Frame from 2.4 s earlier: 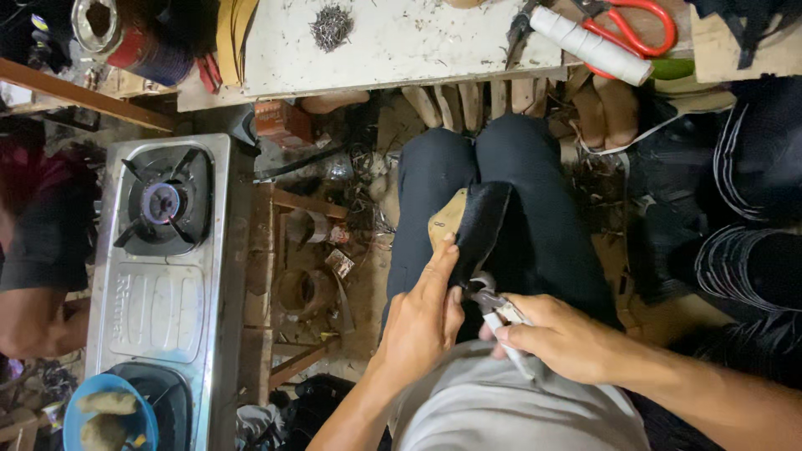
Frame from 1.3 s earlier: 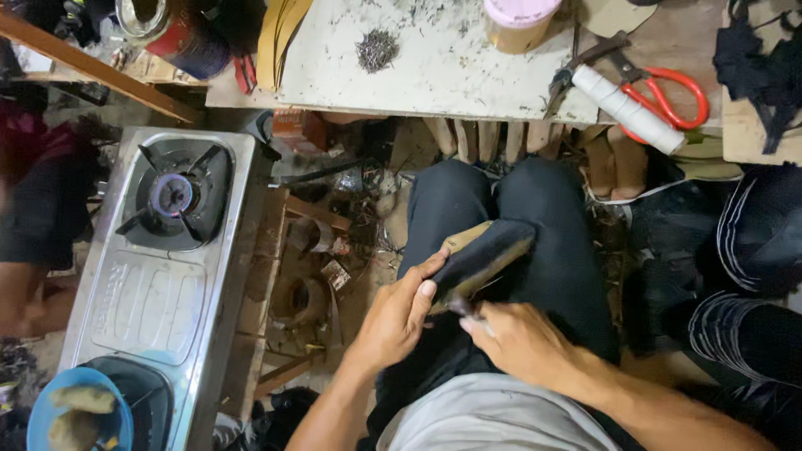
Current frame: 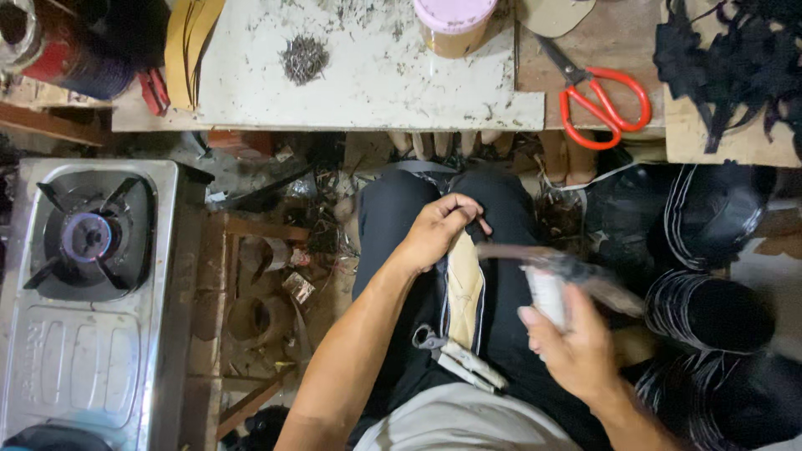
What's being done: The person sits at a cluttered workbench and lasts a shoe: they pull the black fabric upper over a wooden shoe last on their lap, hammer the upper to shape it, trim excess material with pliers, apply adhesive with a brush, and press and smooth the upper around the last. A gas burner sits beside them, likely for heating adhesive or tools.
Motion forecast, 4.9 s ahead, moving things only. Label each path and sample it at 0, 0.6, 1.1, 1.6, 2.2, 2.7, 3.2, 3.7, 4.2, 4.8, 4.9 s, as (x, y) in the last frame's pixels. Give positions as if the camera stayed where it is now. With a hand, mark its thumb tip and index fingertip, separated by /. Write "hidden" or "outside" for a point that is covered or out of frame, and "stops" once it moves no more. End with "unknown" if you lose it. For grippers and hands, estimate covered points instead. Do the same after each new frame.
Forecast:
wooden shoe last with black fabric upper: (465, 286) (466, 287) (468, 285) (468, 282) (467, 282) (466, 280) (459, 291) (450, 284) (453, 286) (460, 312) (460, 313)
hammer with white-wrapped handle: (551, 291) (519, 288) (540, 268) (631, 261) (559, 233) (520, 255) (540, 115) (550, 128) stops
left hand: (473, 210)/(480, 214) (472, 210)/(481, 212) (442, 186)/(479, 215) (436, 186)/(482, 216) (431, 186)/(490, 204) (432, 188)/(484, 199) (436, 211)/(464, 221) (410, 216)/(432, 222) (362, 202)/(409, 180) (376, 218)/(435, 217) (376, 218)/(432, 224)
right hand: (532, 319)/(546, 291) (522, 310)/(521, 306) (525, 294)/(528, 262) (559, 254)/(566, 226) (536, 257)/(534, 227) (518, 278)/(529, 242) (542, 141)/(546, 97) (497, 374)/(498, 361) (552, 347)/(514, 311) (489, 382)/(507, 339) (488, 384)/(509, 338)

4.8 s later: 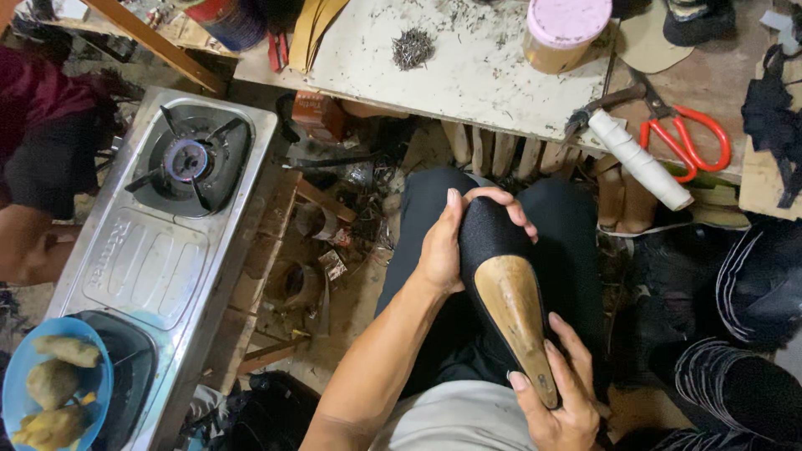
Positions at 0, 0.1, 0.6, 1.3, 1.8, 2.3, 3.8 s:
wooden shoe last with black fabric upper: (506, 296) (505, 297) (517, 331) (508, 312) (508, 314) (525, 325) (530, 331)
left hand: (452, 189)/(506, 200) (452, 190)/(502, 207) (488, 255)/(510, 240) (506, 302)/(512, 220) (493, 305)/(512, 227) (522, 289)/(537, 247) (532, 318)/(547, 257)
right hand: (515, 375)/(542, 337) (513, 376)/(545, 336) (518, 389)/(549, 312) (514, 294)/(539, 231) (539, 300)/(543, 259) (565, 281)/(569, 270) (551, 311)/(556, 268)

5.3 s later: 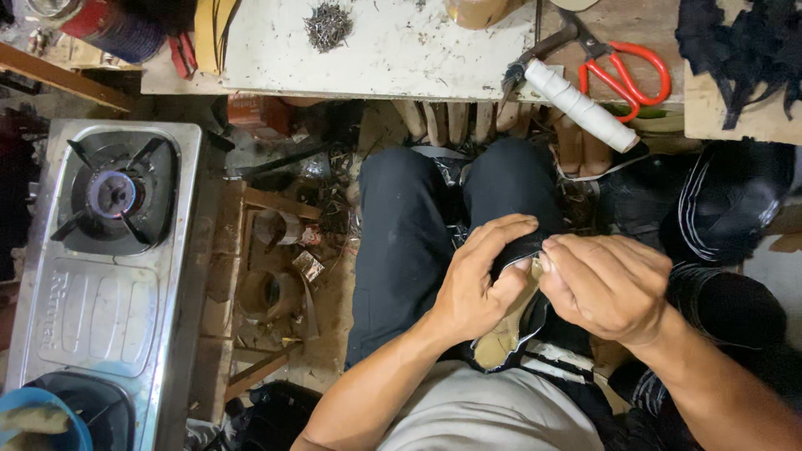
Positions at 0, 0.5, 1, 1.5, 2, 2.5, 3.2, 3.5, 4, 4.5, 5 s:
wooden shoe last with black fabric upper: (511, 308) (468, 268) (471, 270) (472, 274) (481, 293) (491, 306) (519, 350) (515, 347) (457, 249) (87, 225) (32, 171)
pincer pliers with white-wrapped handles: (553, 360) (553, 360) (548, 365) (544, 321) (524, 312) (569, 319) (596, 379) (592, 377) (587, 305) (549, 299) (558, 295)
left hand: (519, 265)/(528, 225) (457, 200)/(454, 173) (462, 210)/(453, 179) (476, 264)/(464, 202) (476, 227)/(492, 233) (497, 247)/(512, 254) (505, 369)/(521, 316) (492, 349)/(510, 316) (413, 321)/(435, 262) (122, 253)/(119, 253) (86, 205)/outside
right hand: (549, 249)/(553, 239) (536, 317)/(540, 294) (546, 370)/(540, 331) (554, 333)/(533, 309) (531, 333)/(503, 317) (569, 334)/(556, 338) (581, 389)/(589, 370) (583, 389)/(599, 377) (589, 317)/(571, 304) (548, 302)/(544, 290) (553, 295)/(552, 287)

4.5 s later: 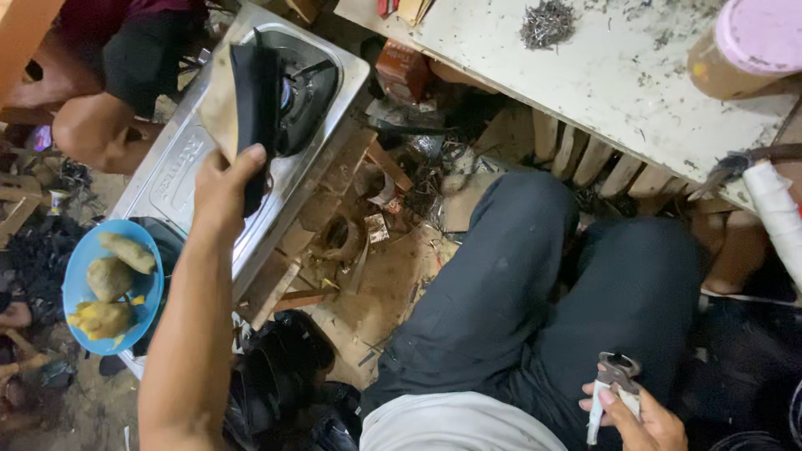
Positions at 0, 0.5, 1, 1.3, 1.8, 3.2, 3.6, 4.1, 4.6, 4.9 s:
wooden shoe last with black fabric upper: (244, 113) (221, 44) (410, 210) (577, 258) (599, 269) (614, 267) (615, 266) (619, 269) (625, 266) (617, 266)
pincer pliers with white-wrapped handles: (613, 393) (618, 391) (597, 380) (555, 342) (559, 335) (598, 316) (629, 313) (651, 311) (650, 307) (645, 315)
left hand: (261, 152)/(253, 148) (246, 93)/(189, 42) (372, 268)/(366, 218) (517, 259)/(528, 232) (531, 294)/(551, 263) (570, 282)/(599, 256) (573, 283)/(600, 260) (586, 284)/(616, 257) (606, 280)/(632, 247) (591, 278)/(620, 243)
right hand: (606, 394)/(604, 378) (608, 386)/(609, 377) (580, 375)/(581, 365) (543, 354)/(540, 336) (552, 346)/(553, 315) (595, 337)/(601, 296) (619, 334)/(637, 297) (640, 330)/(643, 298) (648, 338)/(661, 302) (641, 338)/(654, 303)

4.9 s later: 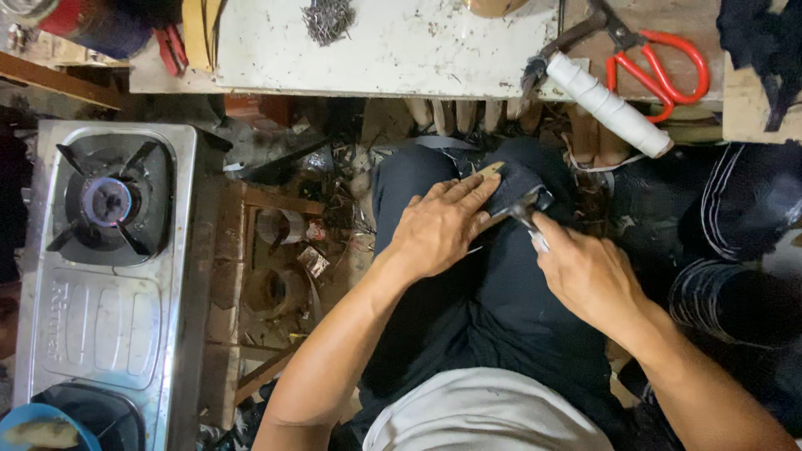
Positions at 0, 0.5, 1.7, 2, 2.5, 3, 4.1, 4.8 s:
wooden shoe last with black fabric upper: (499, 200) (501, 203) (484, 212) (486, 211) (508, 219) (479, 202) (494, 208) (499, 202)
pincer pliers with white-wrapped handles: (535, 233) (548, 240) (483, 259) (487, 259) (550, 278) (503, 284) (487, 263) (522, 243)
left hand: (484, 222)/(492, 180) (482, 225)/(493, 177) (450, 263)/(442, 202) (446, 261)/(446, 203) (536, 186)/(544, 123) (433, 254)/(438, 215) (462, 238)/(467, 195) (477, 226)/(482, 181)
right hand: (546, 252)/(543, 217) (543, 245)/(548, 235) (487, 273)/(499, 267) (491, 273)/(501, 270) (543, 283)/(533, 264) (503, 297)/(497, 278) (495, 279)/(497, 250) (528, 259)/(528, 230)

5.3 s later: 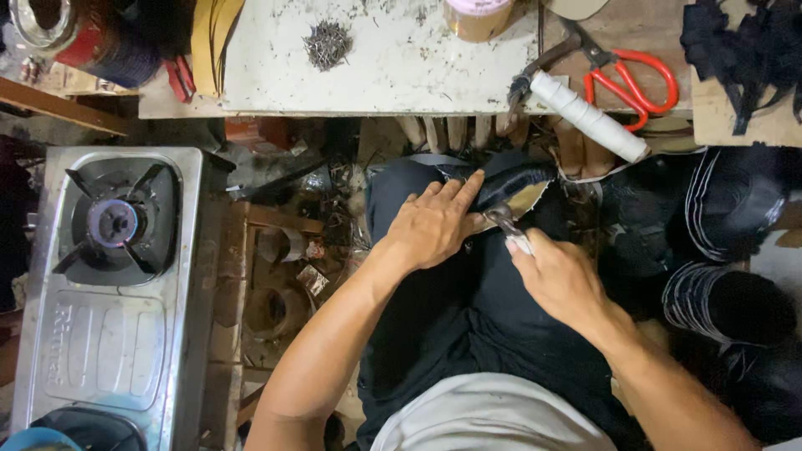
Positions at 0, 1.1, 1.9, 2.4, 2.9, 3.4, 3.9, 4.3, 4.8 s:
wooden shoe last with black fabric upper: (491, 194) (473, 203) (485, 215) (484, 213) (485, 211) (484, 208) (483, 220) (470, 306) (244, 213)
pincer pliers with white-wrapped handles: (516, 237) (521, 219) (478, 277) (477, 271) (487, 274) (498, 243) (606, 215) (521, 295) (329, 219)
left hand: (480, 221)/(477, 169) (411, 238)/(412, 209) (427, 271)/(435, 253) (423, 261)/(429, 252) (422, 257)/(428, 249) (421, 251)/(429, 244) (404, 247)/(416, 242) (374, 296)/(389, 292) (385, 299)/(377, 275)
right hand: (514, 246)/(525, 248) (514, 234)/(518, 239) (478, 288)/(468, 263) (491, 290)/(496, 280) (484, 275)/(494, 269) (500, 259)/(511, 259) (585, 223)/(584, 217) (566, 308)/(492, 315) (311, 264)/(303, 218)

